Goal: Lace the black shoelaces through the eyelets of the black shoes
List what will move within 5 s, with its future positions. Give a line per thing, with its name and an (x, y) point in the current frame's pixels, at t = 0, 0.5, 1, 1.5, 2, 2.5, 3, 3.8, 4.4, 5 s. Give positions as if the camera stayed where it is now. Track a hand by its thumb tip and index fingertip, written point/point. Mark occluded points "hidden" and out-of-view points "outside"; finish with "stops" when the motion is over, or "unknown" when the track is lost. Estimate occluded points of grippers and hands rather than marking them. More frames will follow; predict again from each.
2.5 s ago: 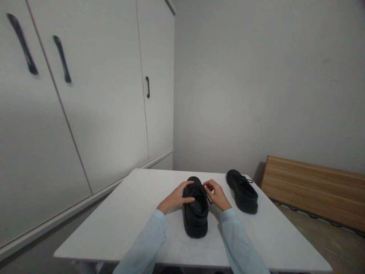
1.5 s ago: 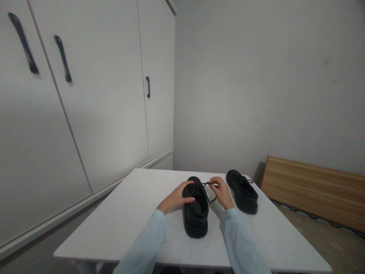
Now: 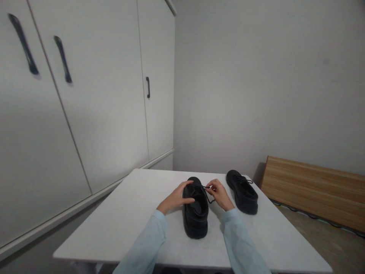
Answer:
black shoelace: (208, 190) (208, 188) (212, 184) (214, 184) (209, 190) (204, 190) (202, 188) stops
left hand: (194, 201)/(194, 182) (194, 201)/(193, 180) (194, 200)/(192, 180) (193, 200)/(192, 181) (189, 186)/(191, 182) (186, 188)/(187, 187) (187, 188)/(187, 187) (188, 187)/(188, 187) stops
right hand: (206, 188)/(207, 188) (206, 187)/(209, 191) (217, 179)/(219, 182) (218, 178)/(219, 179) (212, 190)/(212, 185) (207, 185)/(204, 182) (204, 186)/(201, 187) stops

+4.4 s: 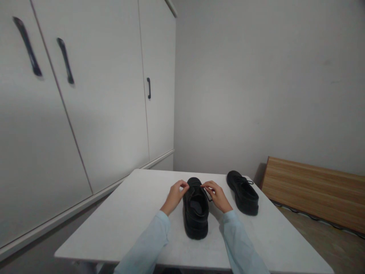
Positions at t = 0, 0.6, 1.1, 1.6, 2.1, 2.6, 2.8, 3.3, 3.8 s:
black shoelace: (202, 189) (202, 188) (197, 188) (196, 188) (192, 184) (190, 185) (188, 186) (184, 184) (180, 180)
left hand: (189, 187)/(189, 188) (190, 187)/(188, 185) (189, 185)/(188, 187) (189, 185)/(186, 181) (187, 184)/(183, 176) (189, 186)/(186, 183) (190, 191)/(187, 185) (184, 185)/(183, 182) (175, 177)/(171, 174)
right hand: (206, 187)/(201, 188) (203, 188)/(201, 186) (201, 194)/(202, 184) stops

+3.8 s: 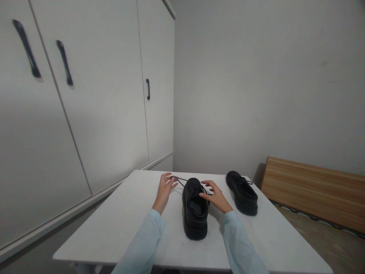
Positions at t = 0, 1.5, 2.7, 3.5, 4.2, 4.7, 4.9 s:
black shoelace: (180, 180) (198, 189) (211, 180) (206, 189) (204, 190) stops
left hand: (174, 177)/(170, 175) (191, 190)/(194, 190) (186, 182)/(187, 181) (186, 189)/(187, 188) (187, 187)/(187, 187) (187, 186)/(187, 188) (186, 184)/(185, 187)
right hand: (201, 194)/(201, 183) (197, 194)/(196, 181) (218, 178)/(218, 176) (207, 185)/(204, 184) (198, 194)/(198, 184) stops

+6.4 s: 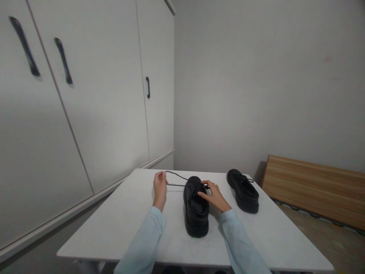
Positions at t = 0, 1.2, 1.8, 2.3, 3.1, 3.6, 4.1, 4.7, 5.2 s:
black shoelace: (173, 178) (164, 179) (175, 187) (174, 186) (175, 187) (173, 185) (168, 179) (169, 182) (160, 180)
left hand: (165, 173)/(165, 174) (150, 173)/(149, 173) (171, 173)/(169, 171) (187, 187)/(188, 186) (186, 188)/(185, 189) (179, 187)/(179, 188) (164, 176)/(164, 177) (162, 173)/(161, 173) (155, 165)/(156, 163)

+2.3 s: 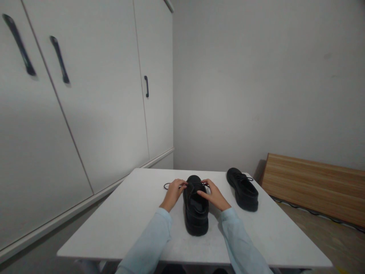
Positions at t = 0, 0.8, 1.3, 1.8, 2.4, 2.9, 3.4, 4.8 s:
black shoelace: (174, 186) (175, 186) (173, 185) (168, 179) (169, 181) (160, 180) (142, 171) (149, 182)
left hand: (187, 186)/(188, 186) (186, 188)/(185, 188) (179, 186)/(179, 187) (164, 176)/(164, 176) (162, 173)/(160, 173) (155, 165)/(156, 162) (155, 163)/(158, 163) (206, 202)/(205, 204)

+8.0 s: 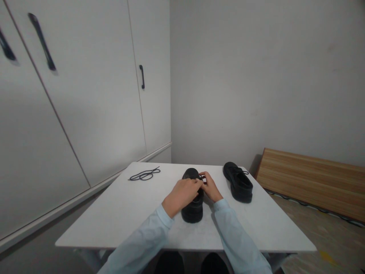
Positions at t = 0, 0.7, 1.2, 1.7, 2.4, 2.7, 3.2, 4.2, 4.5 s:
grey felt insole: hidden (196, 193) (195, 197) (193, 198) (192, 187) (199, 188) (201, 199) (189, 195) (189, 194)
left hand: (199, 192)/(200, 185) (193, 196)/(196, 194) (193, 204)/(197, 203) (189, 206)/(196, 205) (186, 184)/(192, 181) (198, 193)/(207, 187) (210, 226)/(223, 223) (181, 191)/(182, 189) (185, 188)/(183, 181)
right hand: (197, 180)/(198, 176) (197, 179)/(198, 176) (197, 179)/(198, 176) (198, 177)/(194, 177) (194, 190)/(195, 189) (199, 190)/(198, 188) (204, 186)/(205, 184) (198, 182)/(196, 180) (198, 183)/(196, 176)

